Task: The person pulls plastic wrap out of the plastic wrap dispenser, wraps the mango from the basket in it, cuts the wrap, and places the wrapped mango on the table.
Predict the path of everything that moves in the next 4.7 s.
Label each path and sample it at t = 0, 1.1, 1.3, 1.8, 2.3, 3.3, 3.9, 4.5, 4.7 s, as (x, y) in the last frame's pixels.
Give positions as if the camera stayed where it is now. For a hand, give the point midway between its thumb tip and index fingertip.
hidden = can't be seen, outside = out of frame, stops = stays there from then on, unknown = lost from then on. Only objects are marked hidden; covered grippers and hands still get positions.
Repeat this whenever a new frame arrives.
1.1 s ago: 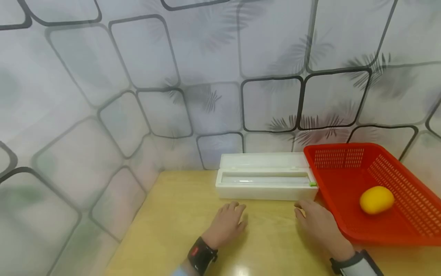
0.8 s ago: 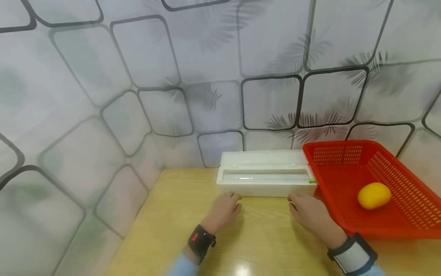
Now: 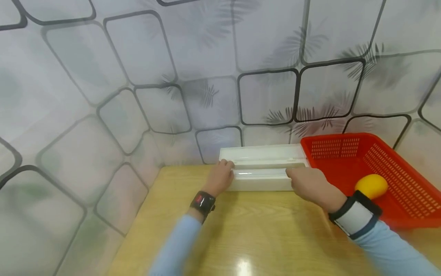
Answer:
right hand: (293, 182) (298, 172) (298, 171) (294, 170) (291, 171) (279, 177) (294, 170) stops

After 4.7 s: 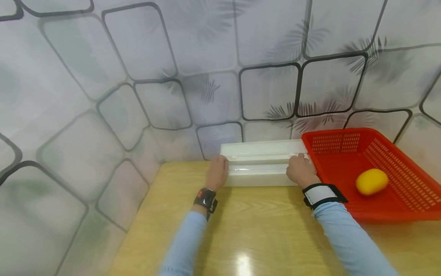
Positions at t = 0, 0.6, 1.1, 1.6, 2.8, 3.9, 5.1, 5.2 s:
right hand: (292, 167) (300, 164) (302, 162) (302, 160) (302, 158) stops

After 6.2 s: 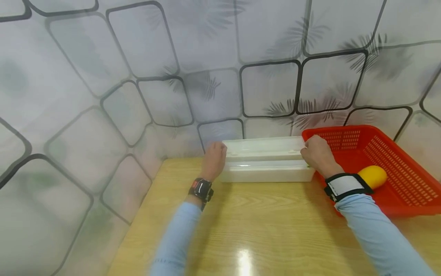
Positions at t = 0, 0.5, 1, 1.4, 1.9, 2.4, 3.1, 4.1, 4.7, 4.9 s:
clear plastic wrap sheet: (265, 155) (265, 154) (265, 154) (265, 154) (266, 154) (266, 153) (266, 152) (267, 158) (269, 164) (269, 167)
left hand: (225, 149) (224, 148) (224, 147) (224, 146) (224, 145) (224, 145) (223, 144) (222, 156) (222, 169) (222, 176)
right hand: (307, 153) (308, 152) (308, 151) (309, 150) (311, 149) (312, 148) (311, 145) (315, 157) (318, 171) (317, 179)

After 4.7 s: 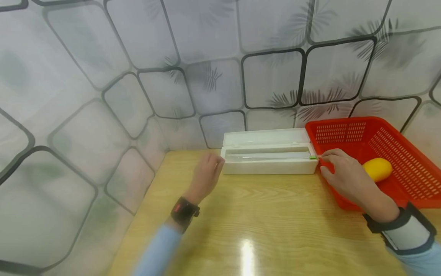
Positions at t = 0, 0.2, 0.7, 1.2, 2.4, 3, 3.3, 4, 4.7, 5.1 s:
clear plastic wrap sheet: (270, 157) (270, 160) (271, 162) (271, 164) (272, 175) (273, 180) stops
left hand: (223, 162) (223, 169) (223, 172) (222, 175) (226, 194) (227, 198) (228, 200) stops
right hand: (320, 165) (319, 172) (321, 177) (322, 182) (318, 207) (316, 213) stops

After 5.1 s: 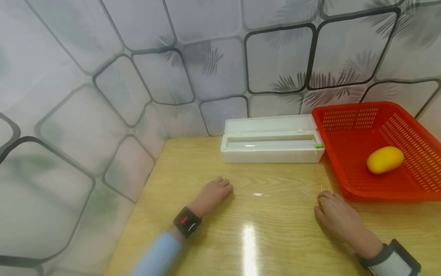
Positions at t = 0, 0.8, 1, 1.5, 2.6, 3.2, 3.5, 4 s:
left hand: (231, 192) (229, 198) (229, 199) (230, 198) (228, 200) stops

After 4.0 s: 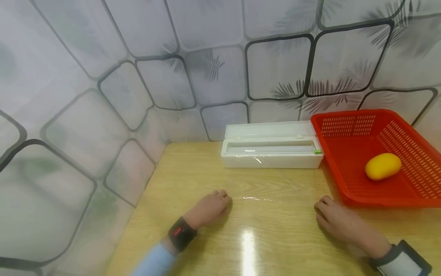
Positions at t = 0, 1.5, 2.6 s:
left hand: (228, 206) (235, 184) (236, 189)
right hand: (315, 214) (295, 198) (330, 159)

